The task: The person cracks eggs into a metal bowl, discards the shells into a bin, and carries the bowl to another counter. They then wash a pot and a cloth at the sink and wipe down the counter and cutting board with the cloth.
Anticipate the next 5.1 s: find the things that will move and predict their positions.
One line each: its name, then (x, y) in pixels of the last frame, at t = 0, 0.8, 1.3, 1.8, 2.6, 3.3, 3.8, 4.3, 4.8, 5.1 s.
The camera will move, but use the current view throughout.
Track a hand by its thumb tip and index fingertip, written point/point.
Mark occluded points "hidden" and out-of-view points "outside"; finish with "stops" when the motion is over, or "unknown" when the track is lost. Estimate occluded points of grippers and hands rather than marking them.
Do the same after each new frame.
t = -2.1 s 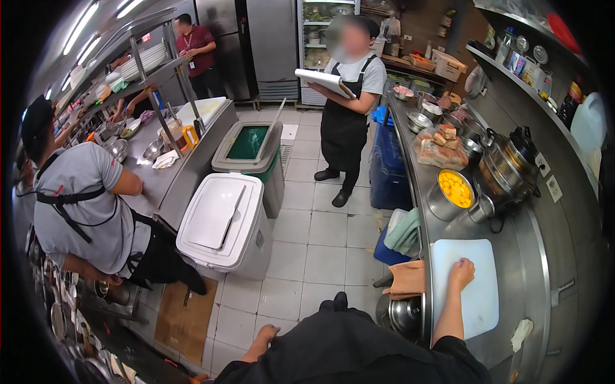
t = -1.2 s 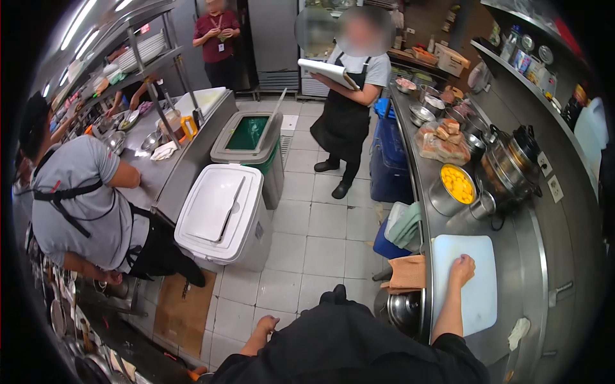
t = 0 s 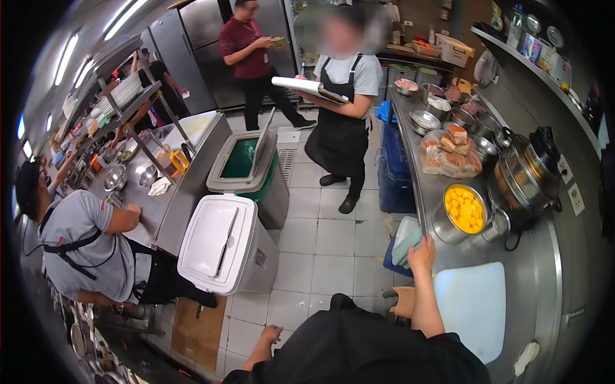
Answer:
left hand: (283, 327)/(280, 330) (227, 287)/(226, 291) (217, 273)/(203, 268) (216, 274)/(200, 267) (210, 269)/(200, 265) (227, 278)/(214, 268) (234, 280)/(214, 268) unknown
right hand: (413, 248)/(424, 235) (425, 245)/(431, 237) (423, 249)/(428, 246) stops

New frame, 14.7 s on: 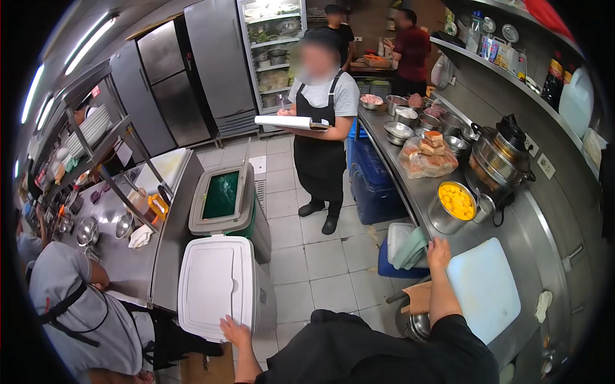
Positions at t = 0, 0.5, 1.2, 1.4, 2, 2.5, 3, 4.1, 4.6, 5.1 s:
left hand: (242, 327)/(226, 317) (242, 326)/(226, 316) (242, 325)/(227, 315) (240, 327)/(225, 316) (297, 373)/(296, 374) (314, 383)/(307, 383) (310, 377)/(307, 375) (315, 380)/(317, 376) (314, 376)/(314, 373) (314, 375)/(314, 372)
right hand: (432, 243)/(435, 243) (431, 243)/(435, 242) (431, 242)/(434, 241) (430, 242)/(434, 241) (434, 244)/(438, 243) (440, 243)/(441, 240) (457, 253)/(457, 251) stops

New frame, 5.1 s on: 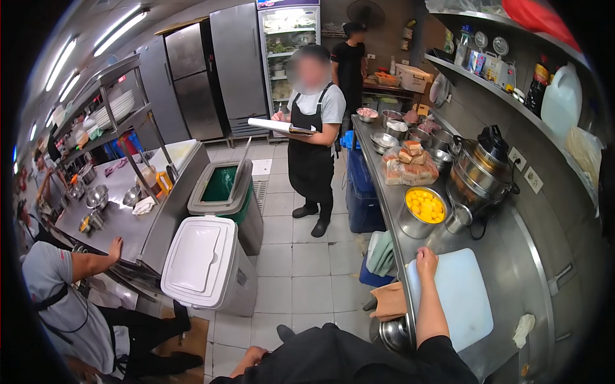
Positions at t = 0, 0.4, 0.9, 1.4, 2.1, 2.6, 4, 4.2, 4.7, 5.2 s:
left hand: (267, 354)/(268, 352) (271, 348)/(267, 352) (253, 321)/(250, 326) (219, 276)/(219, 275) (220, 287)/(210, 280) stops

